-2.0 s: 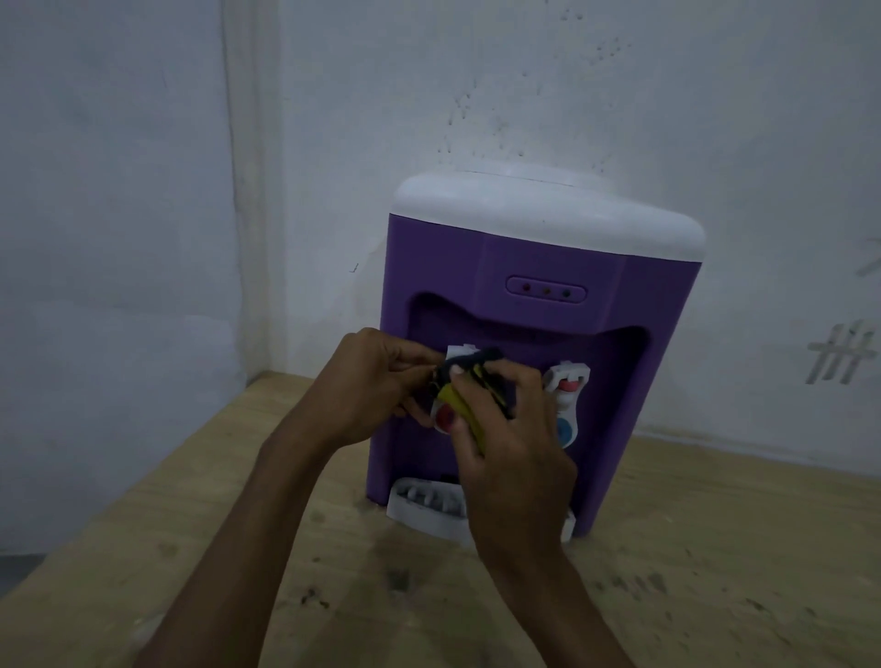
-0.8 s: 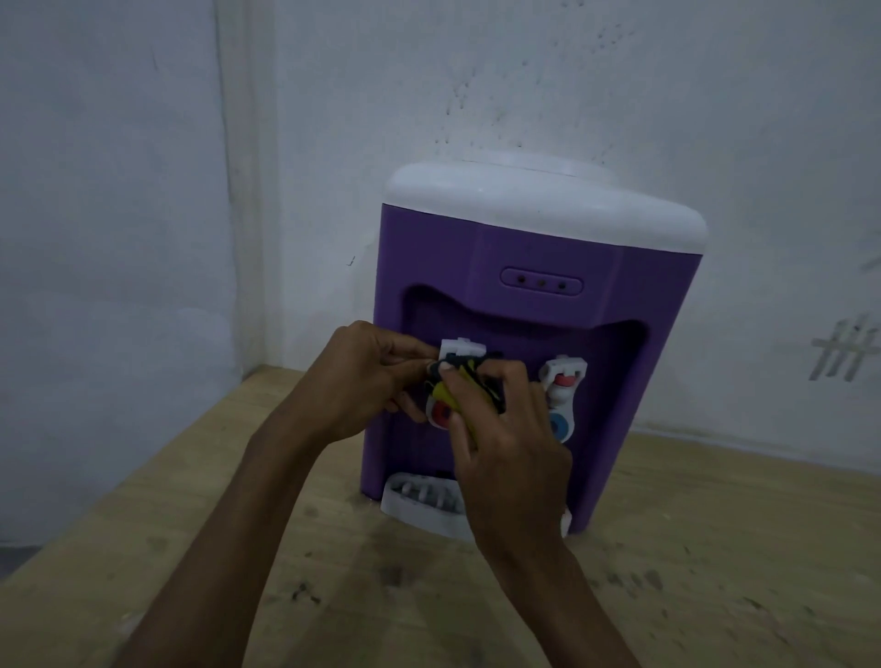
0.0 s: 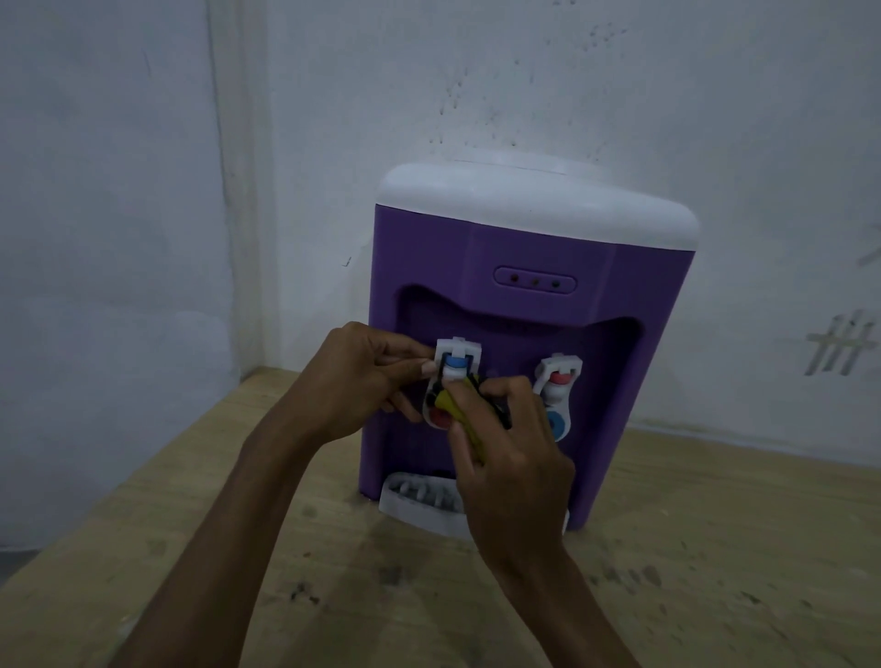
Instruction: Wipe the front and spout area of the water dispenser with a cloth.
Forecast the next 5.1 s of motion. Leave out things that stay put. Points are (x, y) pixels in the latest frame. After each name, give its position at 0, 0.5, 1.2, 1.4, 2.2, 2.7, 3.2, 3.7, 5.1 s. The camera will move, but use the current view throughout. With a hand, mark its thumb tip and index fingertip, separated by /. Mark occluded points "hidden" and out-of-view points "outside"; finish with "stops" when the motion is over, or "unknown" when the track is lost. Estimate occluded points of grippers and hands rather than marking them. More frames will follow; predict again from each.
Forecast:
yellow and dark grey cloth: (458, 409) (441, 418) (470, 411) (454, 410) (448, 436) (424, 463) (437, 447) (464, 430) (438, 364)
left hand: (429, 364)/(440, 359) (430, 365)/(441, 361) (431, 365)/(441, 361) (432, 363)/(441, 362) (430, 364)/(441, 363) (432, 366)/(442, 366) (431, 365)/(440, 366) (432, 364)/(439, 366) (362, 274)/(432, 363)
right hand: (466, 411)/(462, 378) (446, 426)/(440, 401) (473, 413)/(470, 388) (457, 410)/(453, 384) (441, 432)/(444, 411) (423, 463)/(419, 450) (439, 448)/(438, 422) (460, 437)/(463, 408) (460, 379)/(442, 359)

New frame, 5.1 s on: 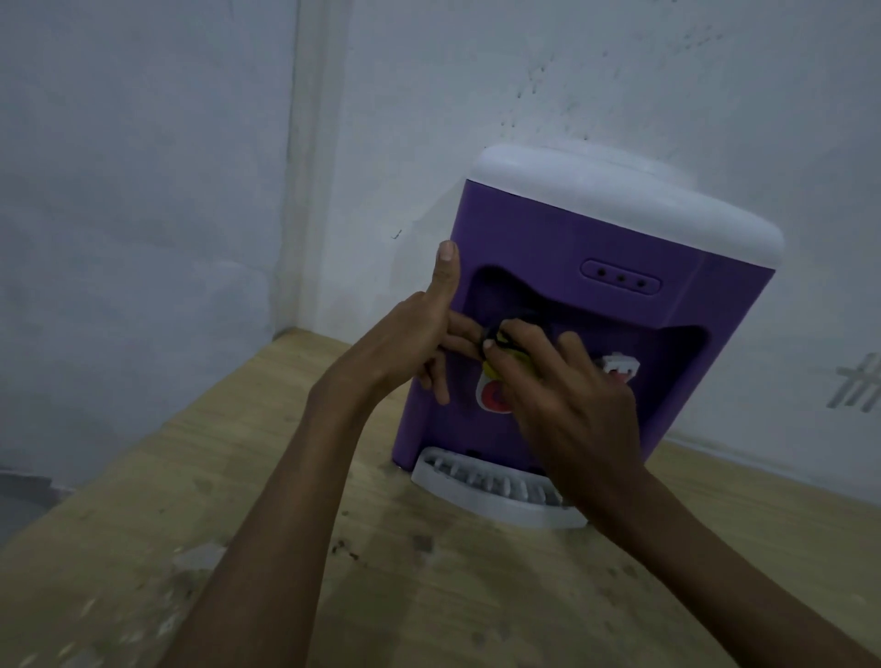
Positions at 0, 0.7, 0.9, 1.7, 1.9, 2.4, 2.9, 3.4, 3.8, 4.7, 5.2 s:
yellow and dark grey cloth: (501, 347) (494, 381) (492, 409) (530, 377) (516, 421) (504, 464) (481, 459) (519, 466) (689, 376) (614, 368) (629, 363)
left hand: (449, 248)/(494, 345) (461, 252)/(496, 347) (458, 252)/(497, 348) (508, 346)/(509, 353) (507, 343)/(509, 350) (507, 344)/(506, 352) (510, 345)/(506, 354) (547, 304)/(508, 335) (628, 339)/(600, 353) (588, 384)/(604, 390) (596, 386)/(617, 384)
right hand: (521, 364)/(506, 343) (501, 420)/(488, 419) (496, 455)/(489, 456) (557, 346)/(553, 327) (542, 380)/(543, 358) (534, 413)/(512, 413) (517, 415)/(508, 406) (548, 432)/(540, 421) (684, 376)/(690, 346) (627, 382)/(618, 348) (644, 376)/(632, 346)

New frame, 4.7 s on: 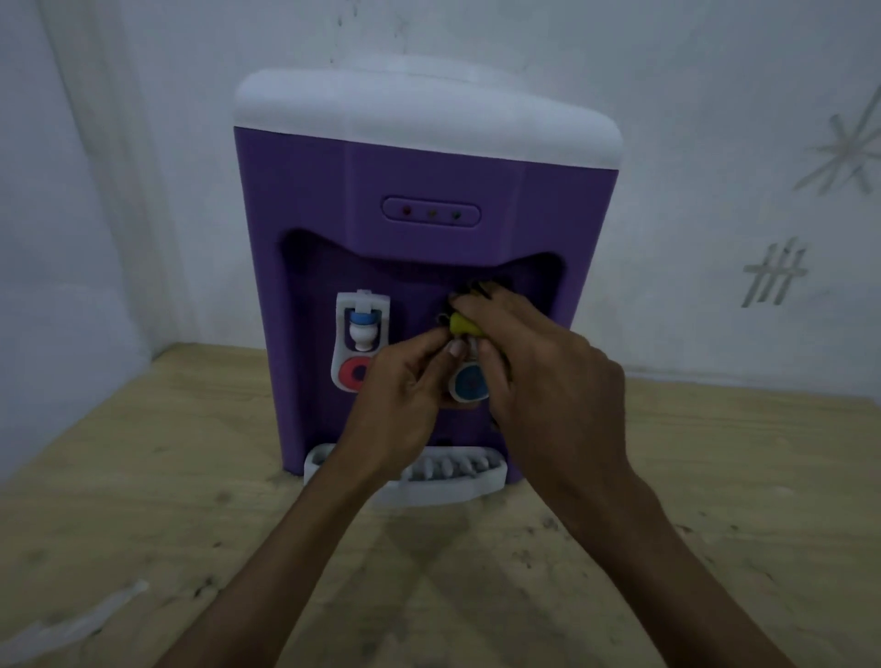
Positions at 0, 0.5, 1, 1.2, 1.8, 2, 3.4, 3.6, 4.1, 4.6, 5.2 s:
yellow and dark grey cloth: (465, 320) (480, 311) (486, 363) (489, 384) (496, 348) (510, 354) (511, 332) (499, 358) (496, 340) (518, 359) (463, 403)
left hand: (454, 342)/(478, 345) (460, 343)/(487, 335) (453, 355)/(489, 328) (455, 364)/(481, 322) (450, 361)/(479, 323) (456, 363)/(478, 324) (446, 354)/(480, 328) (439, 348)/(484, 327) (404, 293)/(473, 324) stops
right hand: (482, 333)/(464, 296) (497, 322)/(481, 290) (493, 386)/(481, 338) (492, 404)/(471, 357) (507, 374)/(485, 331) (519, 369)/(497, 331) (515, 342)/(496, 296) (503, 375)/(481, 322) (495, 351)/(472, 313) (521, 372)/(497, 332) (467, 422)/(445, 391)

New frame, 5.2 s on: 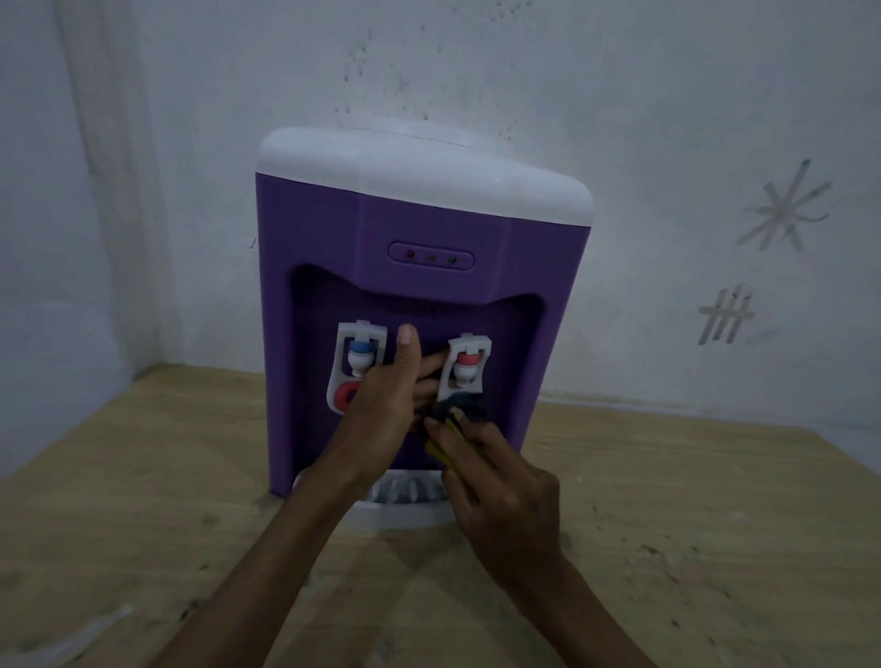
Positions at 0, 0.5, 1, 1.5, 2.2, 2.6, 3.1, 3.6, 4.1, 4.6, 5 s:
yellow and dark grey cloth: (452, 427) (426, 467) (466, 439) (468, 435) (465, 410) (452, 440) (476, 446) (467, 470) (476, 464) (475, 465) (464, 478)
left hand: (408, 324)/(461, 354) (418, 331)/(463, 355) (421, 332)/(465, 351) (425, 335)/(470, 348) (425, 336)/(470, 351) (446, 353)/(471, 381) (448, 387)/(470, 347) (445, 385)/(466, 349) (445, 384)/(466, 353) (446, 381)/(466, 352) (444, 381)/(459, 344)
right hand: (455, 445)/(435, 416) (443, 471)/(426, 442) (467, 457)/(464, 421) (470, 445)/(465, 411) (479, 427)/(462, 397) (456, 447)/(443, 417) (475, 447)/(470, 416) (476, 451)/(473, 429) (494, 433)/(490, 419) (494, 429)/(487, 427) (479, 437)/(473, 436)

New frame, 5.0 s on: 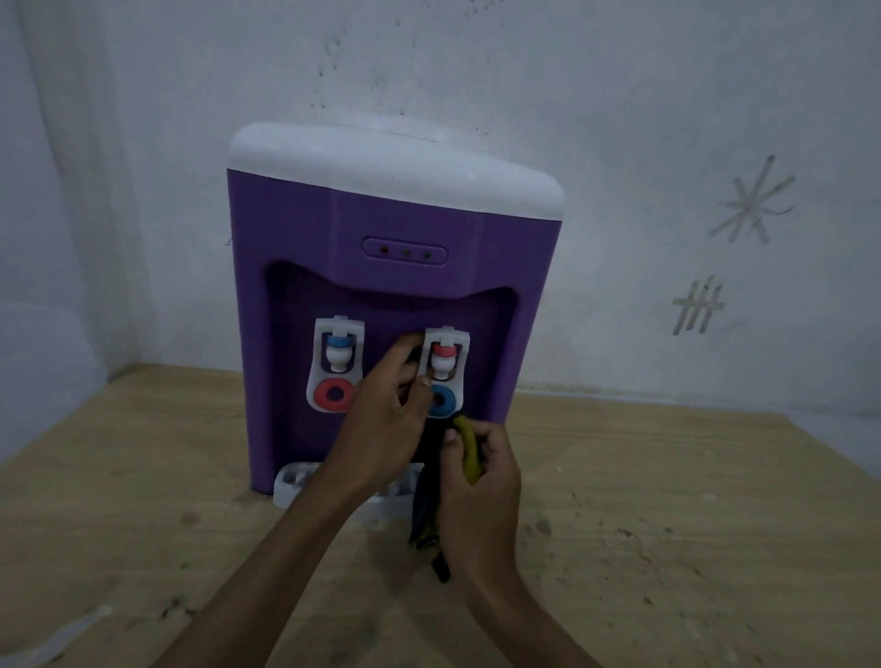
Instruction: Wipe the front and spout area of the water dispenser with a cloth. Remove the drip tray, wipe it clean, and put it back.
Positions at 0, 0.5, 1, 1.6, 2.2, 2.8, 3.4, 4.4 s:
yellow and dark grey cloth: (443, 468) (550, 361) (505, 417) (489, 495) (450, 484) (420, 507) (317, 560) (505, 353)
white slotted drip tray: (381, 494) (381, 494) (381, 494) (381, 494) (383, 495) (350, 530) (172, 621) (126, 618)
left hand: (423, 375)/(437, 338) (430, 361)/(437, 318) (417, 366)/(426, 336) (443, 363)/(417, 332) (349, 525)/(349, 501) (317, 551)/(313, 534) (139, 651)/(126, 638) (459, 380)/(470, 336)
right hand: (457, 429)/(452, 428) (552, 344)/(568, 322) (499, 411)/(508, 401) (497, 464)/(496, 481) (429, 502)/(412, 471) (395, 526)/(391, 518) (250, 637)/(246, 624) (505, 382)/(518, 342)

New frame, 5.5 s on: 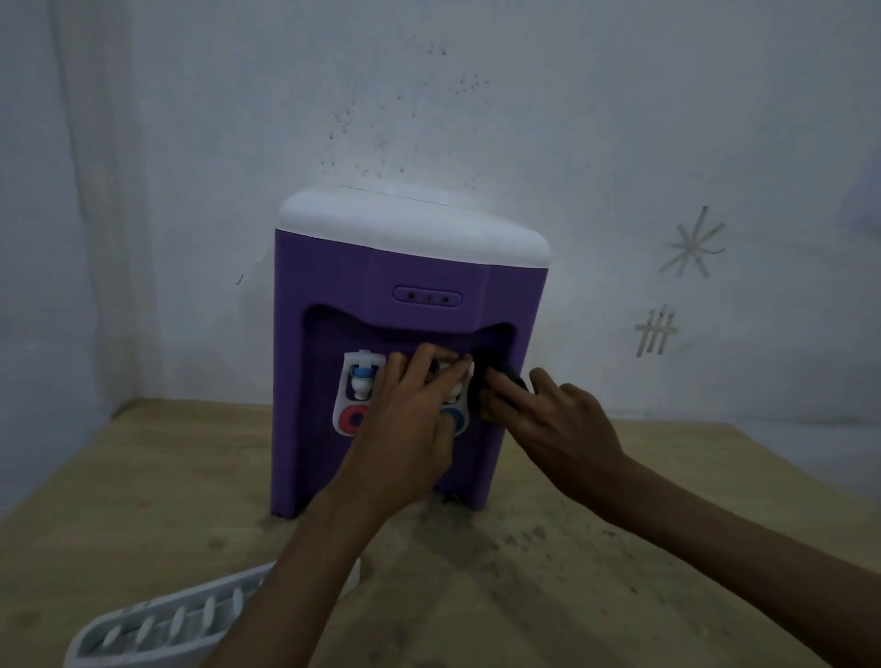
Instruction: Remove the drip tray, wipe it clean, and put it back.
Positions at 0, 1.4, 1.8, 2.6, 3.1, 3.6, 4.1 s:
yellow and dark grey cloth: (497, 386) (473, 438) (491, 367) (468, 354) (454, 350) (417, 357) (395, 357)
left hand: (436, 412)/(466, 354) (426, 409)/(464, 355) (421, 409)/(463, 353) (299, 314)/(344, 315) (289, 324)/(332, 325) (291, 329)/(329, 331) (295, 336)/(336, 338)
right hand: (528, 411)/(492, 385) (521, 446)/(471, 415) (529, 383)/(487, 348) (477, 371)/(470, 340) (465, 365)/(463, 357) (422, 371)/(421, 357) (410, 376)/(402, 354)

